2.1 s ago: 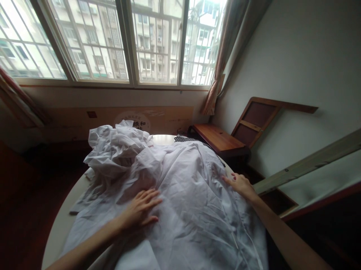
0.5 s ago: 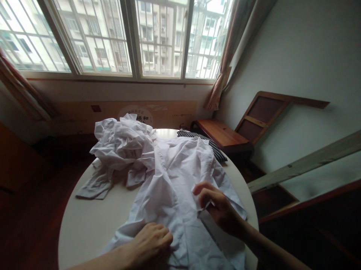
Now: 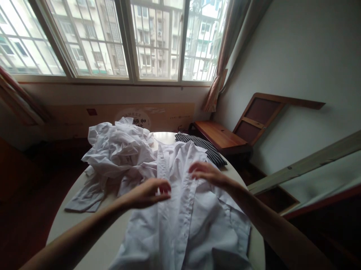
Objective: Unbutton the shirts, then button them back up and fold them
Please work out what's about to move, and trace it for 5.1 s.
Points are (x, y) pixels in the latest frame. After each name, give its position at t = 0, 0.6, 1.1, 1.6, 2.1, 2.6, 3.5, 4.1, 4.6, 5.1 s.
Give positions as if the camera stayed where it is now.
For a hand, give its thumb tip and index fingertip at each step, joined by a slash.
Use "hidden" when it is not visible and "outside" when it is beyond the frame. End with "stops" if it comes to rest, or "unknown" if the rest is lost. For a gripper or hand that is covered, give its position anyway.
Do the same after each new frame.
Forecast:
white button-up shirt: (183, 206) (184, 193) (180, 193) (181, 191) (180, 192) (180, 195) (184, 199) (184, 202) (182, 205) (179, 192)
left hand: (170, 196)/(170, 195) (163, 141)/(164, 140) (147, 135)/(146, 133) (149, 137)/(149, 134) (145, 134)/(143, 134) (173, 143)/(171, 139) (150, 226)/(140, 237) (158, 269)/outside (167, 183)/(164, 184) (159, 135)/(159, 136)
right hand: (193, 175)/(189, 173) (198, 148)/(199, 144) (203, 147)/(204, 147) (204, 134)/(204, 134) (205, 136)/(206, 135) unknown

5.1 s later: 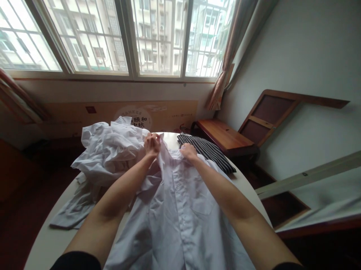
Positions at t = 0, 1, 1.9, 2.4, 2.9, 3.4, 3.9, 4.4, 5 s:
right hand: (179, 150)/(181, 149) (187, 134)/(189, 135) (174, 154)/(177, 156) (182, 152)/(182, 150) (175, 151)/(177, 147) (173, 152)/(175, 148) (174, 153)/(173, 149) (173, 152)/(173, 150) (171, 152)/(174, 153)

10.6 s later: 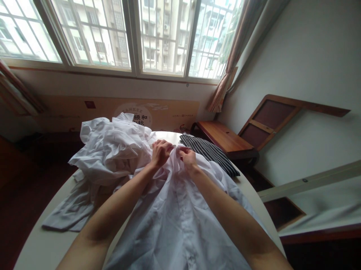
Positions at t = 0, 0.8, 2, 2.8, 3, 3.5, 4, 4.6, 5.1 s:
left hand: (173, 147)/(172, 148) (174, 150)/(173, 151) (172, 150)/(173, 152) (173, 151)/(173, 151) (172, 152)/(172, 151) (171, 152)/(174, 151) (170, 151)/(173, 152) (168, 147)/(162, 144) (170, 147)/(169, 142)
right hand: (177, 150)/(177, 148) (176, 149)/(175, 147) (175, 151)/(175, 150) (175, 152)/(177, 154) (175, 153)/(177, 155) (175, 154)/(175, 157) (175, 151)/(182, 151) (175, 152)/(179, 152) (192, 147)/(188, 144)

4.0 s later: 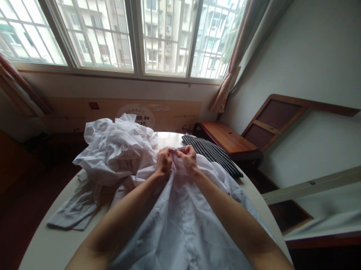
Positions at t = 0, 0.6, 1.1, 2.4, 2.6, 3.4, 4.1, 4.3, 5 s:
white button-up shirt: (183, 208) (181, 206) (184, 204) (181, 207) (183, 205) (181, 201) stops
left hand: (172, 152)/(175, 152) (170, 148)/(164, 145) (172, 148)/(171, 142) (173, 152)/(173, 151) (174, 149)/(174, 149) (176, 148)/(176, 148) (177, 148)/(177, 147) (176, 148)/(176, 148) (176, 148)/(176, 151)
right hand: (177, 151)/(183, 152) (177, 153)/(181, 153) (194, 147)/(190, 145) (181, 154)/(181, 157) (182, 150)/(181, 154) (179, 147)/(178, 147) (180, 147)/(178, 146) stops

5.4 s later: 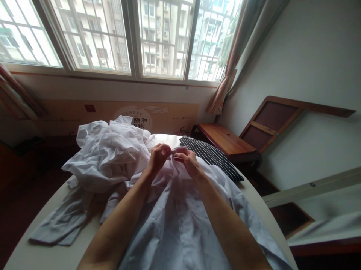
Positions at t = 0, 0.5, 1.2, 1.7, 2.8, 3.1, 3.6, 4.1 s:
left hand: (173, 151)/(171, 152) (175, 151)/(173, 152) (173, 150)/(175, 151) (175, 151)/(175, 152) (175, 151)/(178, 152) (176, 150)/(178, 153) (176, 153)/(178, 153) (180, 165)/(183, 164)
right hand: (175, 154)/(175, 151) (177, 149)/(176, 150) (180, 149)/(180, 149) (180, 152)/(179, 149) (180, 153)/(176, 151) (178, 154)/(175, 154) (178, 151)/(179, 151) (180, 155)/(182, 158)

